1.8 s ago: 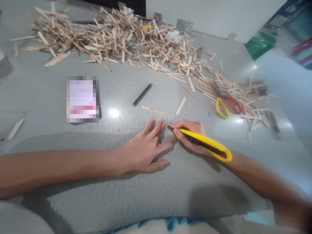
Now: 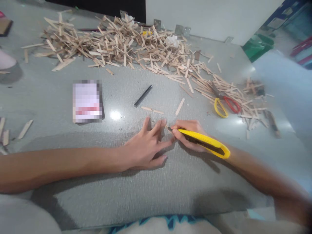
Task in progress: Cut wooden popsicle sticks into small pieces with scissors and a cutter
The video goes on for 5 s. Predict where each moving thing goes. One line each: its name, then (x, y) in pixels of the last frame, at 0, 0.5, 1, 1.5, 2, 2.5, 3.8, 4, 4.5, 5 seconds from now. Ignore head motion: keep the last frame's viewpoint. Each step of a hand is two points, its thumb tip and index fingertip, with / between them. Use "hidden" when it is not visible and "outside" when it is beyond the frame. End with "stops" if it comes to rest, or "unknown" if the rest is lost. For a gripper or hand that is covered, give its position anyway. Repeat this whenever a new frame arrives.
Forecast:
yellow utility cutter: (201, 142) (217, 124) (215, 103) (185, 124) (181, 128) (180, 129) stops
left hand: (165, 155)/(175, 137) (160, 144)/(173, 131) (148, 128)/(152, 130) (156, 125)/(151, 133) (156, 126)/(153, 133) (155, 127)/(151, 135) (155, 129)/(150, 137) stops
right hand: (172, 132)/(177, 137) (185, 113)/(183, 117) (205, 115)/(193, 82) (181, 127)/(174, 121) (180, 130)/(183, 130) (181, 130)/(182, 131) (178, 133)/(181, 129) (178, 133)/(181, 129) (181, 131)/(181, 128) (182, 130)/(184, 132)

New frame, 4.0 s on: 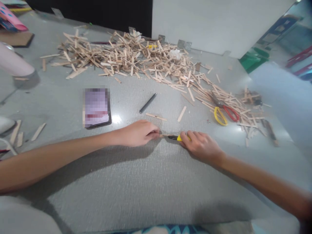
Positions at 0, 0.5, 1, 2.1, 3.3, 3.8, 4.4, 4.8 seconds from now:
yellow utility cutter: (181, 138) (180, 138) (181, 138) (177, 135) (187, 132) stops
short popsicle stick piece: (165, 136) (164, 136) (166, 136) (167, 132) (160, 117) (160, 120) stops
left hand: (158, 135)/(153, 142) (158, 135)/(153, 142) (160, 135)/(152, 142) (160, 134)/(153, 141) (161, 132)/(166, 113) (161, 134)/(165, 116) stops
right hand: (180, 140)/(183, 136) (183, 138)/(183, 135) (184, 136)/(186, 139) (189, 132)/(186, 136) (185, 135)/(179, 137) (185, 138)/(175, 132) stops

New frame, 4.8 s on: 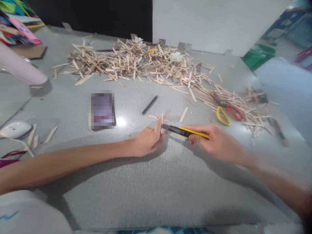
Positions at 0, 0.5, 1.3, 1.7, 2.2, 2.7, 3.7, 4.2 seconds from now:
yellow utility cutter: (189, 133) (187, 135) (185, 135) (186, 135) (189, 132) (185, 132) (194, 136) (190, 142)
short popsicle stick piece: (162, 122) (162, 121) (161, 121) (162, 121) (163, 122) (161, 118) (166, 124) (166, 136)
left hand: (163, 135)/(166, 116) (162, 135)/(166, 115) (162, 134)/(165, 114) (163, 134)/(165, 115) (163, 136)/(167, 117) (163, 132)/(169, 114) (166, 138)/(174, 122) (169, 142)/(171, 133)
right hand: (187, 138)/(177, 133) (186, 136)/(176, 129) (184, 138)/(175, 130) (186, 135)/(175, 129) (185, 139)/(176, 137) (183, 135)/(175, 133) (190, 140)/(183, 134) (185, 146)/(194, 154)

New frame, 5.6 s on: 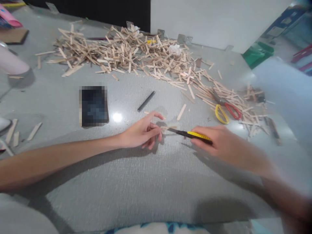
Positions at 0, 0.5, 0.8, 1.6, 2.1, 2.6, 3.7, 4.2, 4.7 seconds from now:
yellow utility cutter: (193, 135) (187, 137) (185, 137) (185, 136) (184, 137) (182, 137) (181, 137) (178, 140) (179, 140)
short popsicle stick piece: (168, 128) (166, 132) (166, 132) (166, 133) (165, 134) (166, 134) (169, 132) stops
left hand: (165, 130)/(165, 128) (161, 129)/(163, 134) (160, 130)/(162, 134) (163, 132)/(162, 134) (162, 131)/(158, 134) (162, 133)/(156, 142) (158, 133)/(154, 141) stops
right hand: (190, 140)/(192, 145) (185, 143)/(185, 144) (184, 142)/(184, 143) (185, 140)/(185, 143) (186, 140)/(185, 143) (188, 139)/(186, 140) (192, 137)/(188, 138) (194, 136)/(187, 138) unknown

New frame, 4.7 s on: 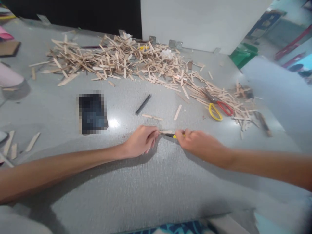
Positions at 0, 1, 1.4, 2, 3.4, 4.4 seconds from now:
yellow utility cutter: (177, 139) (179, 137) (182, 135) (180, 135) (186, 136) (193, 125)
short popsicle stick piece: (167, 132) (154, 118) (157, 122) (154, 121) (160, 129) hidden
left hand: (156, 135)/(153, 143) (163, 133)/(163, 122) (160, 139)/(162, 130) (159, 134)/(161, 119) (164, 135)/(165, 129) (165, 144)/(166, 145)

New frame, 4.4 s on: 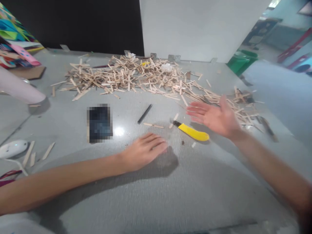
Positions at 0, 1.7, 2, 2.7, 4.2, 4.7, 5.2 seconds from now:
yellow utility cutter: (192, 132) (192, 132) (192, 132) (192, 132) (193, 120) (198, 125) (198, 125)
full-length popsicle stick: hidden (160, 158) (160, 158) (160, 158) (172, 138) (170, 147) (156, 134)
left hand: (166, 152)/(167, 153) (159, 84)/(168, 82) (199, 159)/(222, 155) (174, 100)/(184, 105) (164, 139)/(160, 139) (165, 145)/(163, 145) (160, 134)/(160, 124)
right hand: (208, 100)/(189, 108) (202, 88)/(173, 102) (159, 95)/(152, 98) (156, 124)/(149, 106) (194, 123)/(188, 117) (211, 113)/(214, 110) (212, 115)/(215, 110)

